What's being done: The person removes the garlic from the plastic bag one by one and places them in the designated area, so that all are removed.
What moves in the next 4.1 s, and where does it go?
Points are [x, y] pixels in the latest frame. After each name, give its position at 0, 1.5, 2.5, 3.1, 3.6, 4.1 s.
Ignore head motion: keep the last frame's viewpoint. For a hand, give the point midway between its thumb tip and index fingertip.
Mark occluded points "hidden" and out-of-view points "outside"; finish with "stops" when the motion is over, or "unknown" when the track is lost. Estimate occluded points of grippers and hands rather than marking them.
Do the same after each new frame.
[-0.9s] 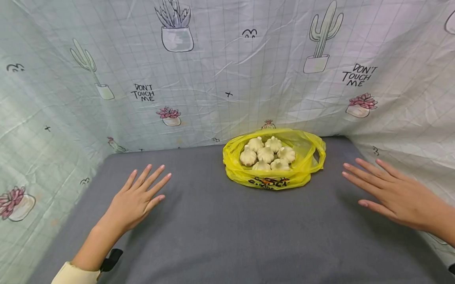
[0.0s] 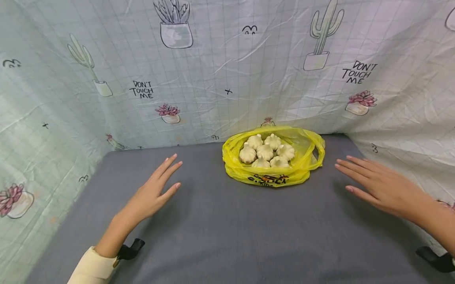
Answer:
left hand: [179, 174] [231, 150] [255, 152] [260, 157] [261, 157] [263, 159]
right hand: [339, 180] [313, 147] [305, 150] stops

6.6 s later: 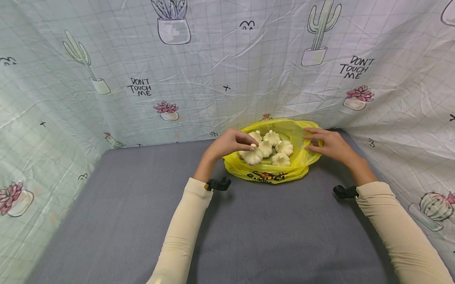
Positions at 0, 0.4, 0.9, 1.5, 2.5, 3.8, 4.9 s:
white garlic bulb: [253, 156] [246, 156] [235, 156] [222, 158] [193, 164] [164, 157] [162, 152]
left hand: [255, 147] [246, 145] [236, 145] [222, 148] [191, 155] [162, 150] [158, 145]

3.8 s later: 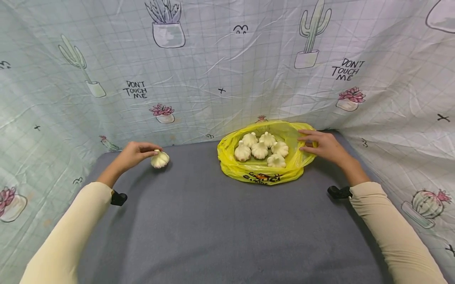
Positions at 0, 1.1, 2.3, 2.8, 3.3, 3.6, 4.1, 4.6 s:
left hand: [158, 152] [154, 147] [174, 138] [216, 143] [242, 146] [252, 145] [263, 146] [267, 150]

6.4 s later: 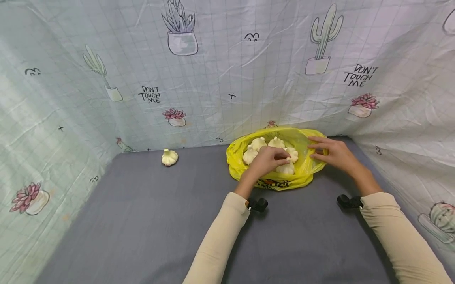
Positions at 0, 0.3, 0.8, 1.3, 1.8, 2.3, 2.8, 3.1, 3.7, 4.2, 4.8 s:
white garlic bulb: [286, 167] [282, 166] [272, 161] [251, 161] [229, 162] [217, 159] [212, 157] [205, 152] [197, 147] [195, 147] [193, 147]
left hand: [290, 161] [286, 159] [275, 153] [252, 152] [229, 153] [217, 152] [212, 150] [204, 145] [194, 141] stops

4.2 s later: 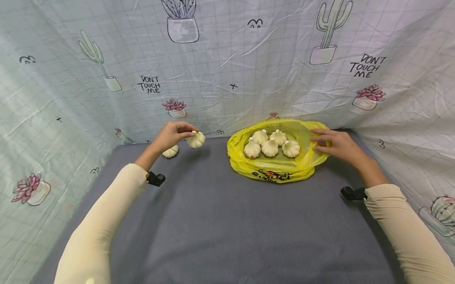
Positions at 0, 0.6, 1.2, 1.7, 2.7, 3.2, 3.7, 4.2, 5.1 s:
white garlic bulb: [196, 140] [193, 140] [192, 141] [190, 141] [185, 145] [187, 147] [186, 148] stops
left hand: [194, 133] [191, 133] [190, 134] [187, 134] [184, 137] [185, 139] [183, 139] [182, 139] [215, 133]

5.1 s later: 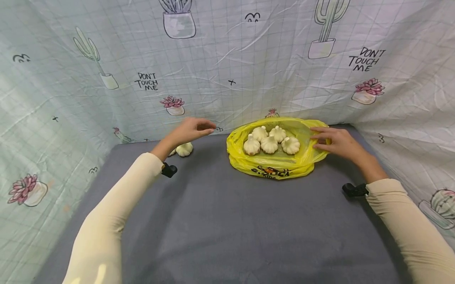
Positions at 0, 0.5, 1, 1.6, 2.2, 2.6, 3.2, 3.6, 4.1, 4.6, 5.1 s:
white garlic bulb: [252, 146] [252, 146] [252, 146] [252, 146] [252, 148] [253, 148] [254, 148] [254, 149] [250, 149] [241, 148] [227, 144]
left hand: [214, 130] [230, 135] [239, 137] [254, 138] [252, 139] [254, 139] [258, 141] [260, 142] [254, 143] [245, 142] [230, 137]

